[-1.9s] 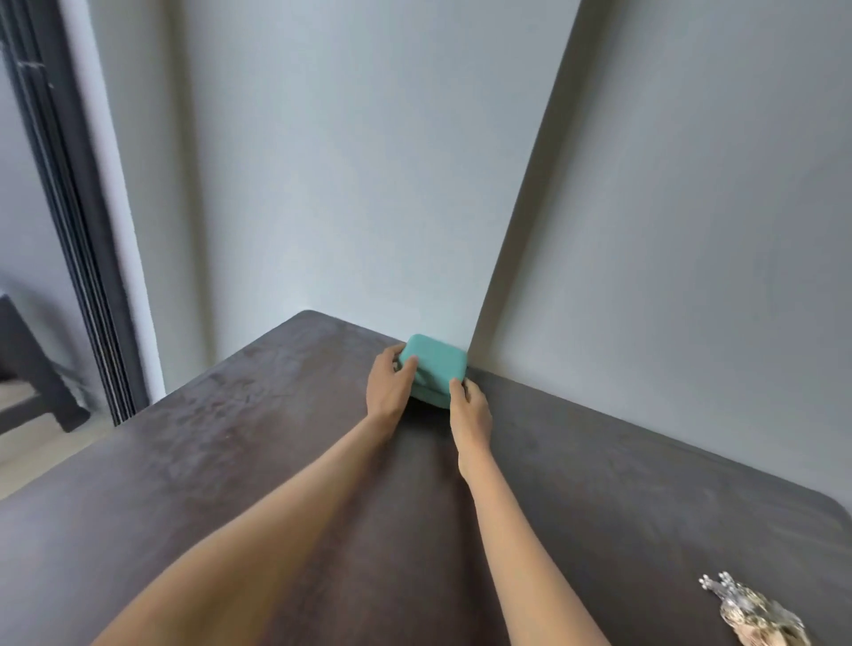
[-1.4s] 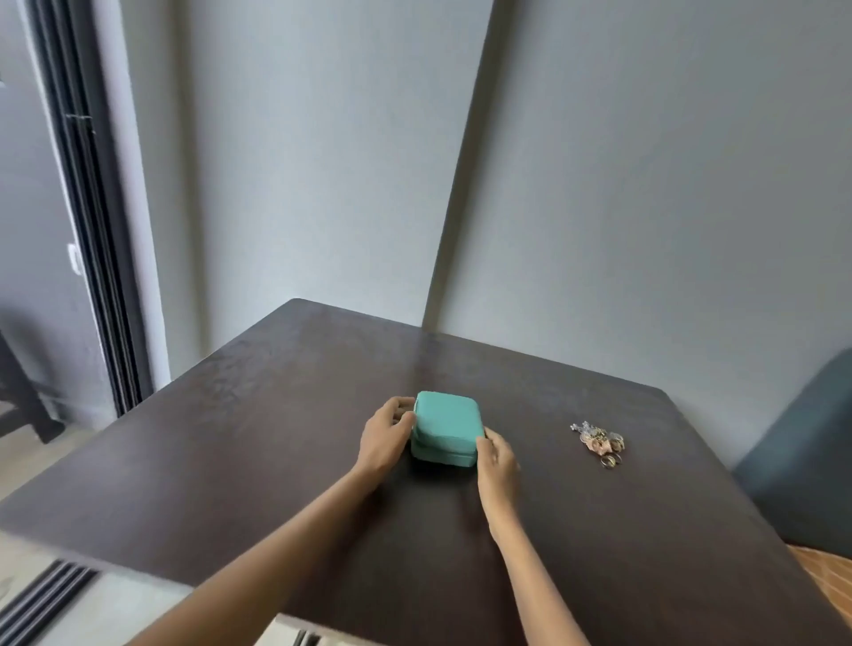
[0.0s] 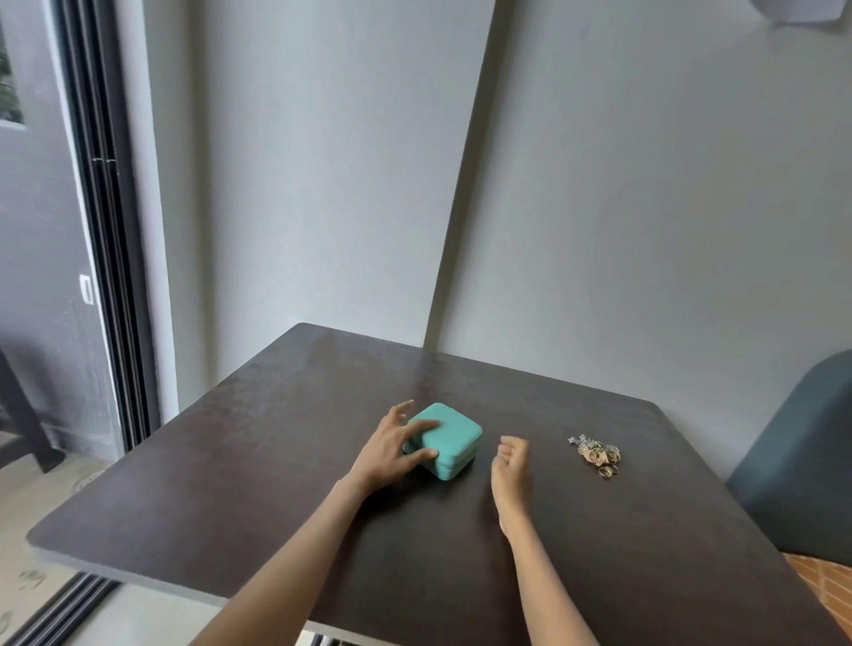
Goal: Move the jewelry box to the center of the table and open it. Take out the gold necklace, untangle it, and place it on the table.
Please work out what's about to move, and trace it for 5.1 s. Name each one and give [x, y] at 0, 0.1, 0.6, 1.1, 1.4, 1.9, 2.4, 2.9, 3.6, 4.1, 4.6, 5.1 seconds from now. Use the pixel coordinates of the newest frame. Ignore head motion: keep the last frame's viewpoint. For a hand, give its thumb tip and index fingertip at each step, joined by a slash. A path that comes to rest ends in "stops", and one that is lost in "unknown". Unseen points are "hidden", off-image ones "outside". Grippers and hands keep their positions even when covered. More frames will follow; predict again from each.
teal jewelry box: [446, 440] [447, 437] [449, 434] [443, 421] [438, 421] [437, 421] [425, 418] [422, 419] [359, 442] [330, 448] [340, 440] [337, 439]
left hand: [439, 454]/[438, 423] [425, 450]/[438, 426] [446, 451]/[440, 435] [444, 435]/[443, 421] [413, 419]/[405, 419] [415, 447]/[402, 448] [380, 411]/[376, 408] [394, 391]/[403, 387] [348, 464]/[355, 406] [324, 388]/[329, 401] [333, 377]/[328, 398] [323, 392]/[319, 393]
right hand: [497, 463]/[494, 443] [490, 465]/[487, 431] [483, 439]/[477, 435] [440, 456]/[442, 464] [418, 453]/[423, 452] [442, 426]/[473, 421] [439, 420]/[442, 402] [440, 416]/[436, 398] [358, 458]/[385, 419] [321, 484]/[369, 406] [323, 476]/[372, 407] [328, 459]/[364, 413]

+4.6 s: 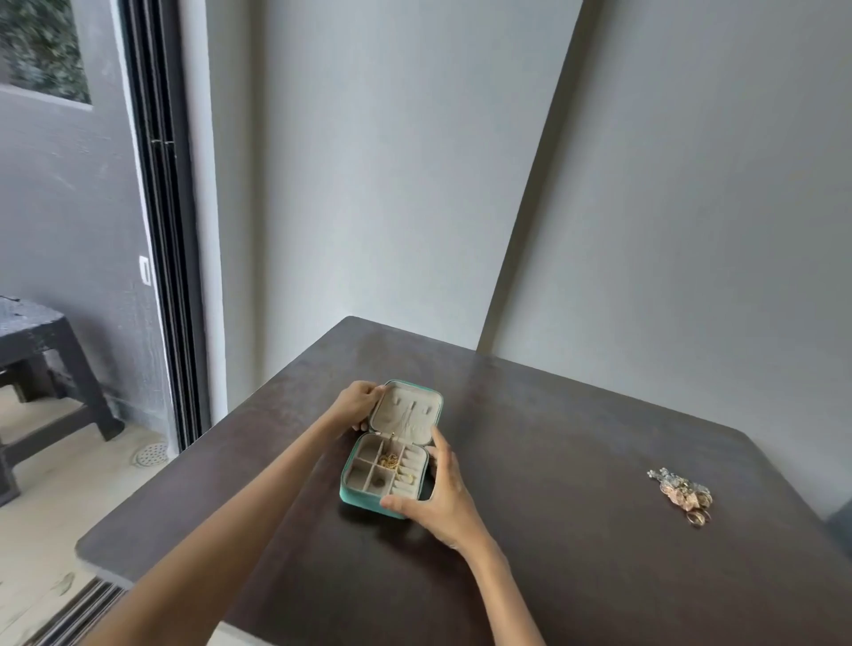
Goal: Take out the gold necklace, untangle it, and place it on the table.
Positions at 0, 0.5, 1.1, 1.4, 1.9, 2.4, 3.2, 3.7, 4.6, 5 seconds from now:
gold chain necklace: [389, 459] [389, 459] [389, 459] [383, 474] [392, 456] [388, 444] [448, 437] [517, 413] [544, 418] [547, 454]
left hand: [385, 384]/[379, 407] [375, 400]/[370, 400] [374, 427]/[376, 418] [375, 426]/[378, 408] [421, 406]/[422, 418] [415, 346]/[416, 370] [453, 360]/[453, 369] [467, 377]/[472, 385] [540, 384]/[536, 398] [522, 375]/[523, 383]
right hand: [377, 504]/[429, 424] [384, 486]/[420, 430] [401, 484]/[402, 479] [402, 475]/[402, 480] [421, 387]/[414, 387] [416, 406]/[418, 385] [485, 340]/[483, 348] [596, 334]/[595, 349] [594, 378]/[566, 402] [595, 398]/[581, 414]

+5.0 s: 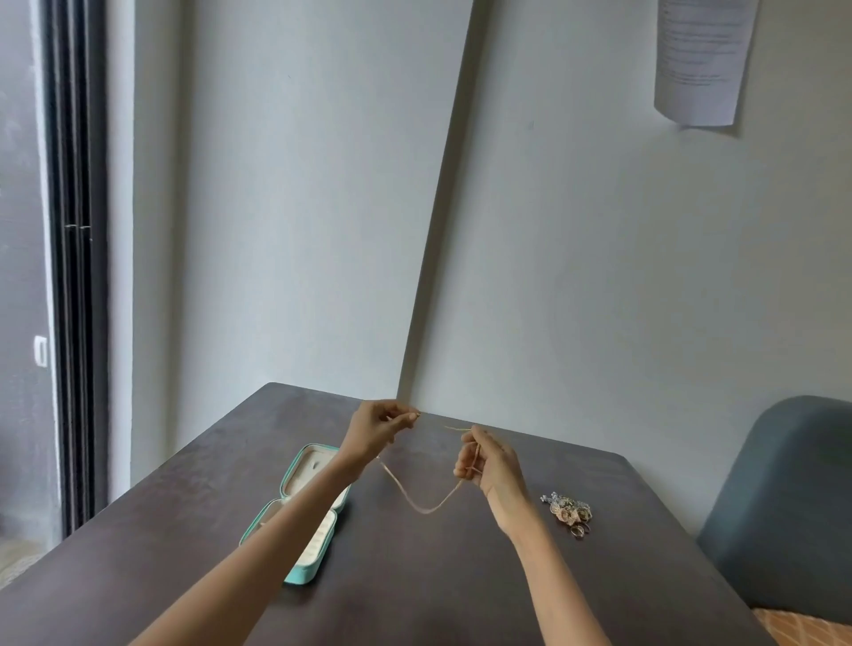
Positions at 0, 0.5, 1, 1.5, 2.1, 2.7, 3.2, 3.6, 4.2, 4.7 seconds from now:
gold chain necklace: [429, 477] [462, 459] [457, 496] [454, 496] [478, 543] [473, 556] [473, 535] [475, 530] [492, 529] [493, 532]
left hand: [415, 416]/[416, 423] [413, 438]/[419, 436] [444, 414]/[449, 396] [482, 438]/[485, 433] [502, 448]/[509, 440] [485, 485]/[481, 480] [458, 475]/[479, 476] [478, 486]/[486, 484] [487, 477]/[492, 477] [486, 478]/[493, 477]
right hand: [472, 429]/[462, 443] [519, 432]/[519, 447] [480, 532]/[487, 525] [477, 480]/[476, 467] [499, 455]/[500, 466] [488, 489]/[487, 494] [494, 482]/[489, 478] [499, 547]/[467, 548] [515, 565]/[488, 569] [519, 566]/[490, 569]

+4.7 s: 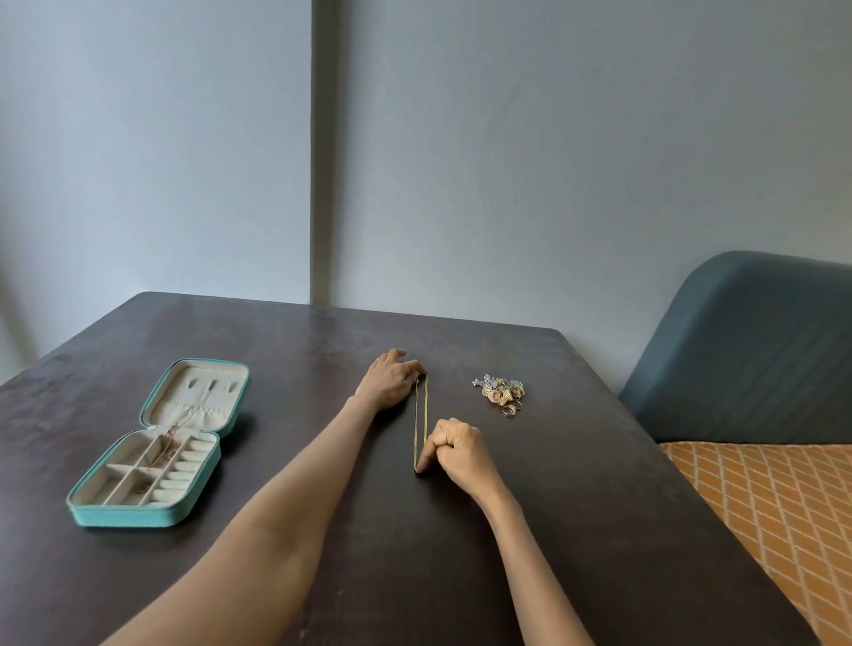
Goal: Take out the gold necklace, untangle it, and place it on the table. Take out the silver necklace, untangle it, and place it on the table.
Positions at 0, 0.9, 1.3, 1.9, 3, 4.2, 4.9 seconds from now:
silver pendant necklace: hidden hidden [182, 455] [215, 451] [243, 366] [346, 357] [349, 434]
left hand: [413, 370]/[422, 368] [231, 367]/[252, 366] [186, 439]/[194, 421] [214, 441]/[211, 425] [237, 280]/[240, 285] [303, 383]/[308, 379] [352, 319]/[362, 361]
right hand: [446, 456]/[414, 464] [233, 418]/[256, 413] [215, 436]/[238, 405] [250, 432]/[250, 422] [250, 330]/[245, 331] [424, 306]/[410, 322] [367, 314]/[362, 336]

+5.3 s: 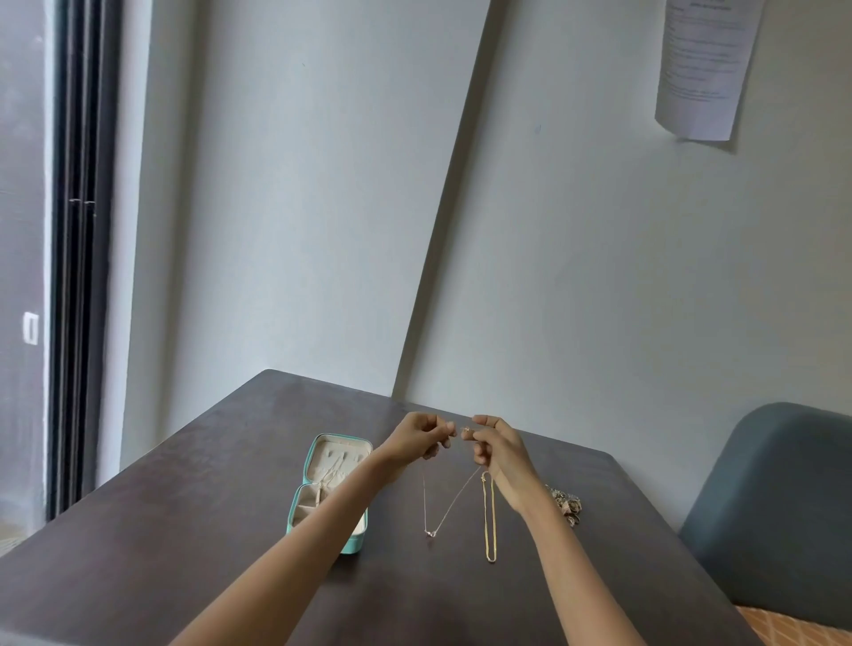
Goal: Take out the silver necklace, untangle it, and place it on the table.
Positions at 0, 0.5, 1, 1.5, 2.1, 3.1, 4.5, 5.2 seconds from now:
silver pendant necklace: [437, 510] [445, 487] [446, 506] [449, 517] [448, 520] [448, 519] [448, 500] [453, 514]
left hand: [455, 424]/[452, 440] [456, 432]/[453, 440] [460, 437]/[459, 446] [463, 452]/[461, 463] [456, 455]/[457, 458] [457, 443]/[458, 458] [474, 405]/[455, 433] [478, 439]/[479, 442]
right hand: [472, 437]/[473, 424] [475, 429]/[483, 422] [454, 449]/[463, 444] [468, 444]/[478, 440] [467, 453]/[476, 446] [457, 452]/[458, 451] [469, 424]/[468, 434] [483, 429]/[480, 443]

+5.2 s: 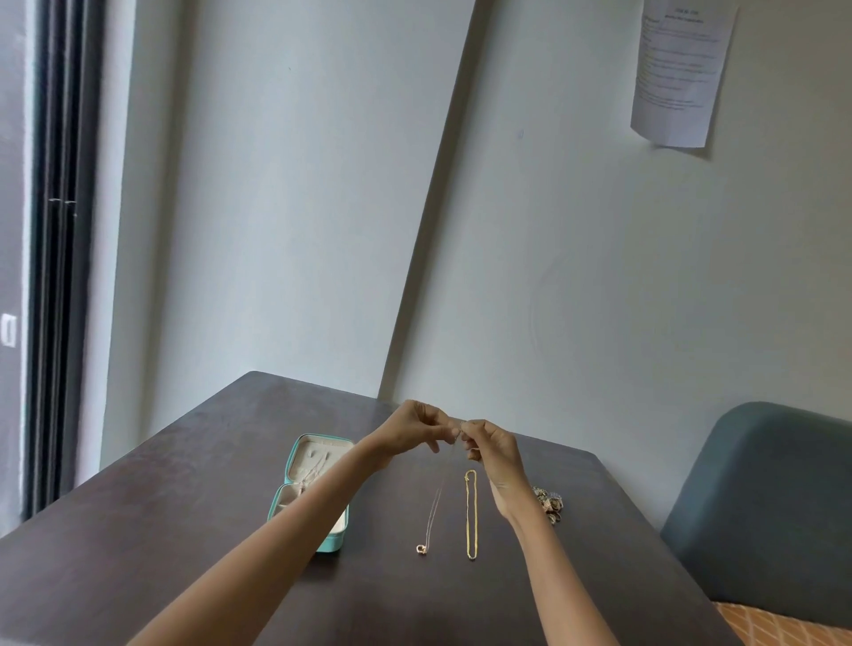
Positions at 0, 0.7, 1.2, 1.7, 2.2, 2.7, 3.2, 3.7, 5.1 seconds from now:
silver pendant necklace: [433, 510] [432, 517] [422, 527] stops
left hand: [457, 436]/[458, 439] [454, 444]/[454, 450] [445, 461]/[448, 468] [445, 463]/[447, 473] [442, 481]/[447, 485] [448, 499]/[448, 496] [439, 500]/[437, 490] [431, 502]/[434, 489] [428, 496]/[431, 487]
right hand: [463, 426]/[459, 440] [456, 437]/[453, 446] [452, 462]/[448, 470] [453, 469]/[450, 475] [454, 483]/[454, 486] [456, 493]/[453, 496] [459, 497]/[464, 496] [451, 497]/[449, 493] [445, 495]/[442, 498]

